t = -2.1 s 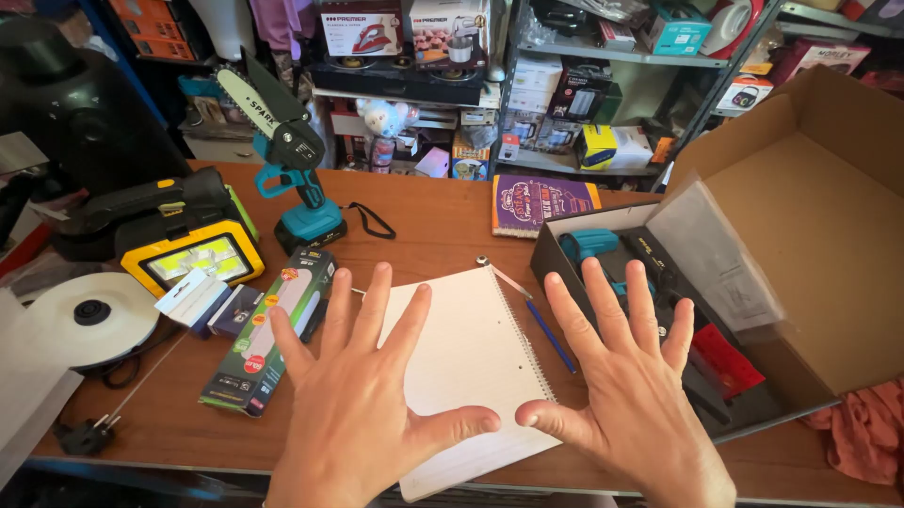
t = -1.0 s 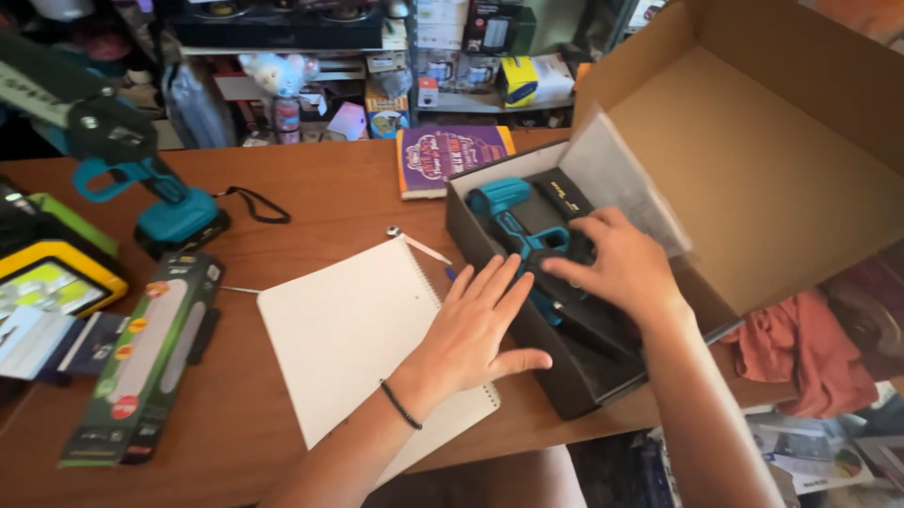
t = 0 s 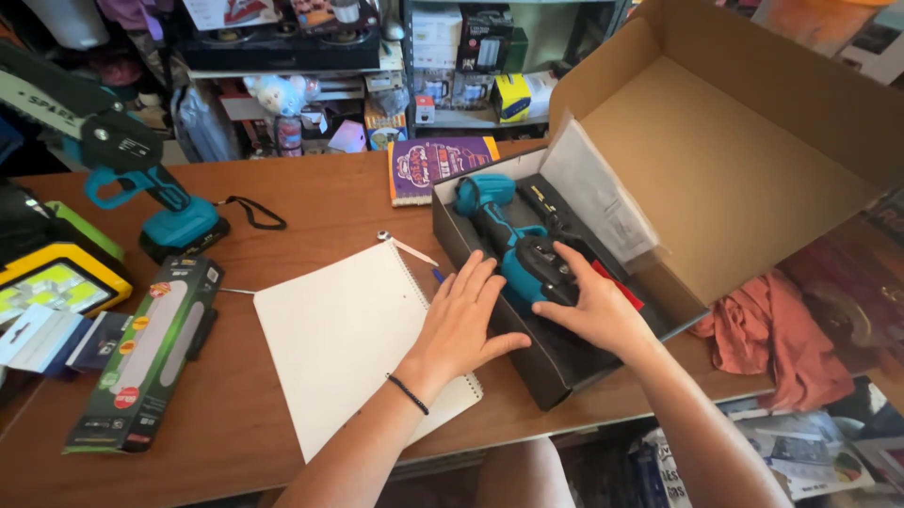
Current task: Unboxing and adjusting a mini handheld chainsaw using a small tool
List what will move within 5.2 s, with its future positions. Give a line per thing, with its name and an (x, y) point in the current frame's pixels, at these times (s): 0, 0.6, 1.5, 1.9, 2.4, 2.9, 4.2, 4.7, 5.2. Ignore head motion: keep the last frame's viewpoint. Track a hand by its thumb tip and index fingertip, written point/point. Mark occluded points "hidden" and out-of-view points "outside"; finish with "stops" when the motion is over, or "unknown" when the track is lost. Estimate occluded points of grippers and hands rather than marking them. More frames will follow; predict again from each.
teal mini chainsaw without bar or battery: (525, 258) (463, 278) (315, 293) (364, 293) (357, 302) (357, 305) (353, 325) (338, 324) (318, 318)
small silver nut: hidden hidden hidden (377, 242) (355, 257) (348, 259) (341, 276) (338, 276) (320, 275)
left hand: (532, 343)/(502, 280) (399, 250)/(430, 253) (296, 325)/(350, 323) (343, 292)/(393, 323) (337, 264)/(352, 251) (357, 289)/(346, 249) (314, 270)/(346, 263) (317, 256)/(357, 260) (313, 247)/(340, 236)
right hand: (532, 311)/(554, 245) (520, 378)/(536, 266) (361, 292)/(363, 239) (379, 290)/(386, 254) (356, 302)/(372, 265) (357, 302)/(373, 255) (421, 279)/(421, 248) (430, 263)/(429, 261) (430, 266)/(435, 257)

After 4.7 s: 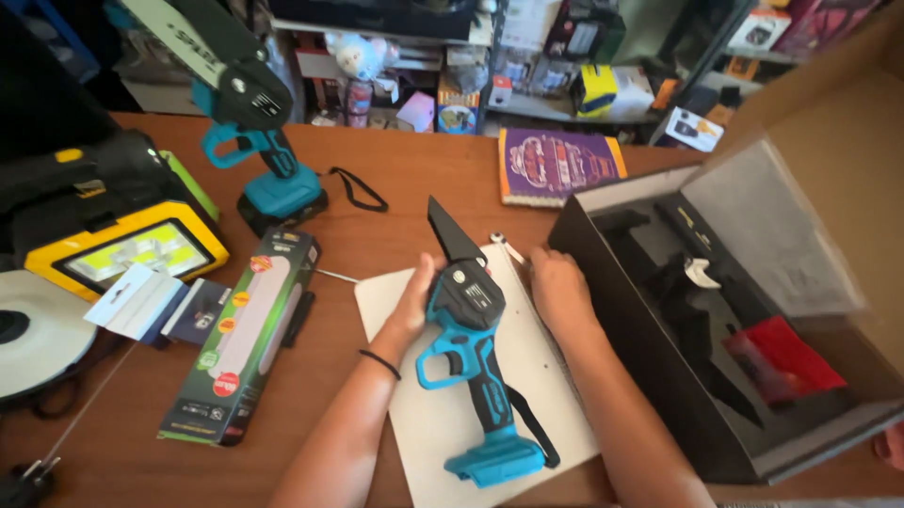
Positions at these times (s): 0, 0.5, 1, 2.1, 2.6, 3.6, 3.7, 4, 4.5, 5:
small silver socket wrench: (517, 255) (529, 256) (495, 273) (501, 277) (497, 270) (499, 248) (499, 245) (490, 234) (481, 231) (477, 228)
left hand: (446, 253)/(474, 258) (446, 242)/(473, 232) (451, 242)/(466, 250) (450, 242)/(460, 255) (454, 245)/(461, 256) (456, 261)/(461, 246) (456, 261)/(462, 246) (461, 258)/(471, 232) (449, 224)/(434, 199) (465, 202)/(460, 175)
right hand: (537, 269)/(535, 266) (539, 272)/(546, 264) (521, 278)/(502, 267) (513, 288)/(507, 280) (511, 277)/(503, 265) (496, 289)/(501, 254) (493, 292)/(494, 252) (481, 309)/(476, 259) (466, 317)/(461, 271) (466, 317)/(461, 271)

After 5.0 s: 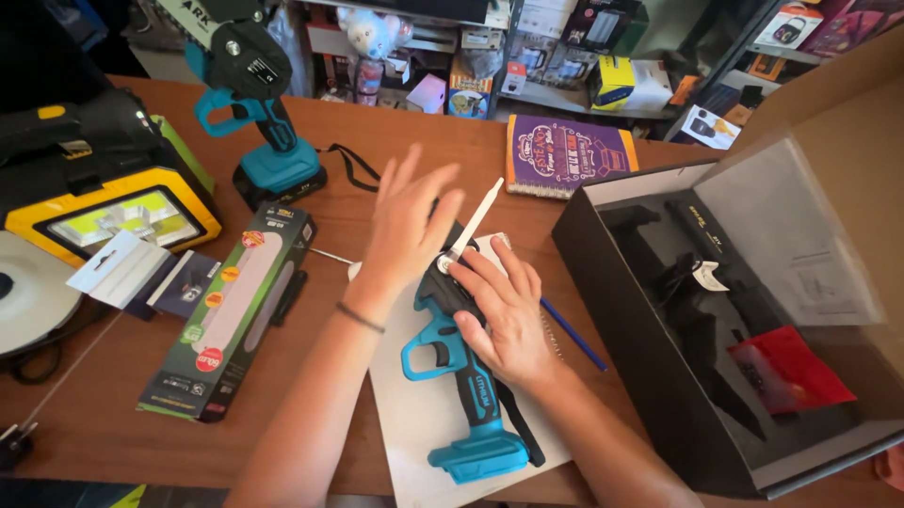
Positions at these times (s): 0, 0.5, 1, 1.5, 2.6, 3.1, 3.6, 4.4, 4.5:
small silver socket wrench: (473, 222) (478, 221) (428, 219) (403, 230) (430, 309) (454, 318) (490, 297) (500, 249) (499, 248)
left hand: (462, 194)/(459, 165) (474, 192)/(478, 153) (431, 195)/(417, 156) (369, 206)/(372, 176) (439, 291)/(446, 276) (453, 280)/(457, 253) (445, 266)/(444, 254) stops
right hand: (456, 315)/(454, 267) (458, 317)/(454, 268) (460, 317)/(456, 268) (460, 316)/(459, 265) (462, 313)/(461, 261) (463, 314)/(464, 263) (487, 302)/(491, 298) (544, 252)/(556, 250) (529, 260)/(536, 267)

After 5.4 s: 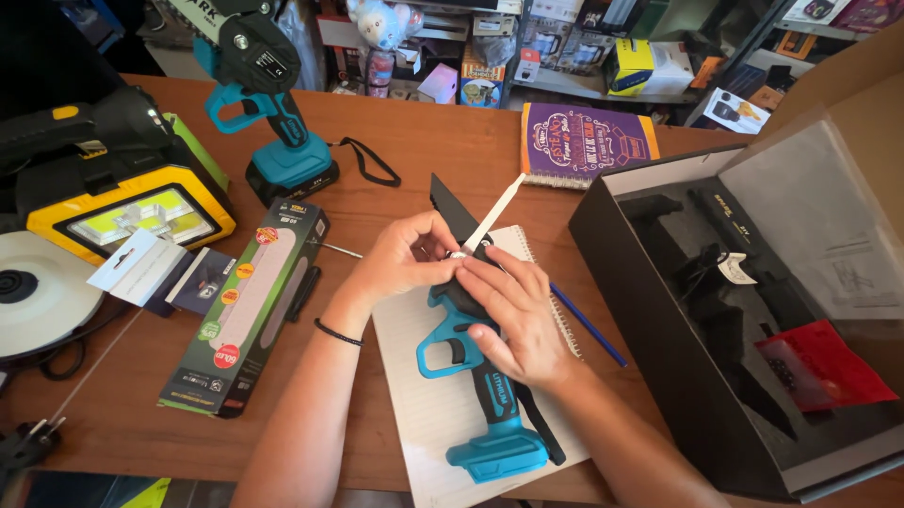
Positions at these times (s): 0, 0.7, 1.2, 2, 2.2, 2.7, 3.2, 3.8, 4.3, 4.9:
small silver socket wrench: (493, 216) (475, 207) (468, 204) (410, 229) (407, 238) (409, 269) (448, 314) (462, 320) (512, 284) (512, 236)
left hand: (461, 269)/(458, 247) (454, 246)/(453, 248) (461, 249)/(489, 210) (392, 215)/(403, 188) (412, 243)/(431, 228) (435, 272)/(437, 256) (455, 277)/(463, 264) (463, 267)/(467, 257) stops
right hand: (468, 330)/(458, 272) (458, 330)/(457, 266) (458, 328)/(457, 270) (471, 318)/(471, 265) (471, 316)/(473, 263) (473, 314)/(475, 259) (470, 314)/(472, 260) (458, 361)/(453, 333) (516, 287)/(523, 276) (533, 263)/(539, 260)

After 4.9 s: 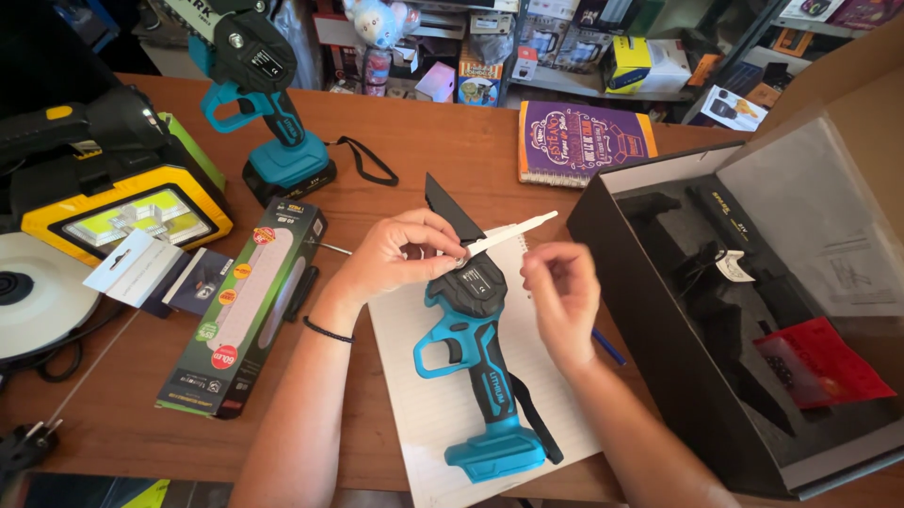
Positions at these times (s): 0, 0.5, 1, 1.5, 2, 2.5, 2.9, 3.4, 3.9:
small silver socket wrench: (510, 233) (491, 216) (479, 207) (465, 205) (417, 214) (406, 225) (403, 236) (402, 240) (416, 295)
left hand: (457, 266)/(463, 253) (458, 268)/(460, 237) (454, 258)/(455, 245) (443, 230)/(472, 198) (447, 226)/(444, 228) (394, 206)/(376, 162) (424, 252)/(436, 241) (421, 257)/(432, 246) (441, 277)/(448, 268)
right hand: (531, 260)/(537, 257) (462, 326)/(466, 259) (458, 332)/(458, 269) (453, 334)/(459, 268) (461, 328)/(464, 265) (461, 322)/(465, 263) (463, 320)/(467, 261) (466, 325)/(458, 278) (474, 312)/(474, 267)

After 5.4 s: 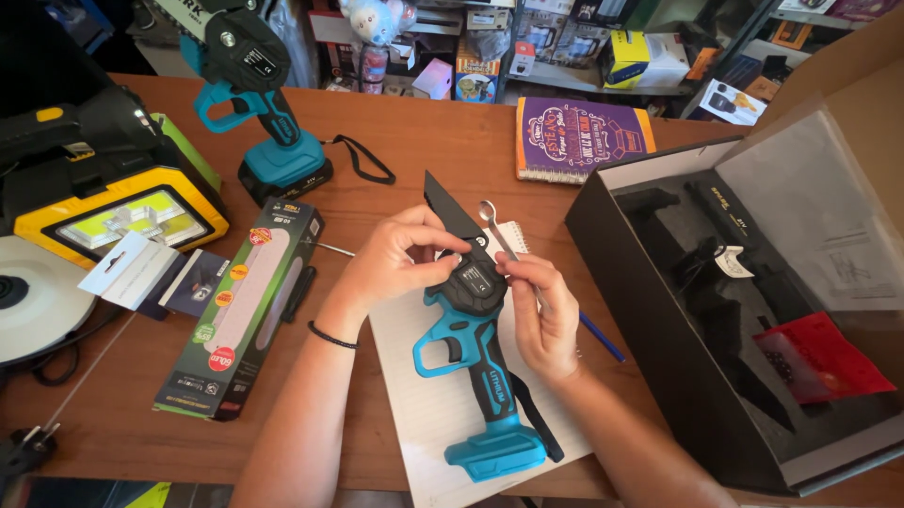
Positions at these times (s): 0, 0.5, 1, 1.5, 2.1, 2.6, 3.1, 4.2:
small silver socket wrench: (511, 255) (514, 260) (515, 259) (514, 258) (499, 274) stops
left hand: (456, 263)/(464, 245) (460, 257)/(454, 243) (442, 248)/(450, 241) (447, 260)/(455, 247) (456, 269)/(453, 246) (459, 265)/(449, 246) (458, 261)/(446, 254) (419, 246)/(409, 233)
right hand: (521, 278)/(509, 262) (519, 279)/(507, 266) (520, 278)/(508, 265) (519, 277)/(506, 265) (496, 301)/(487, 285) stops

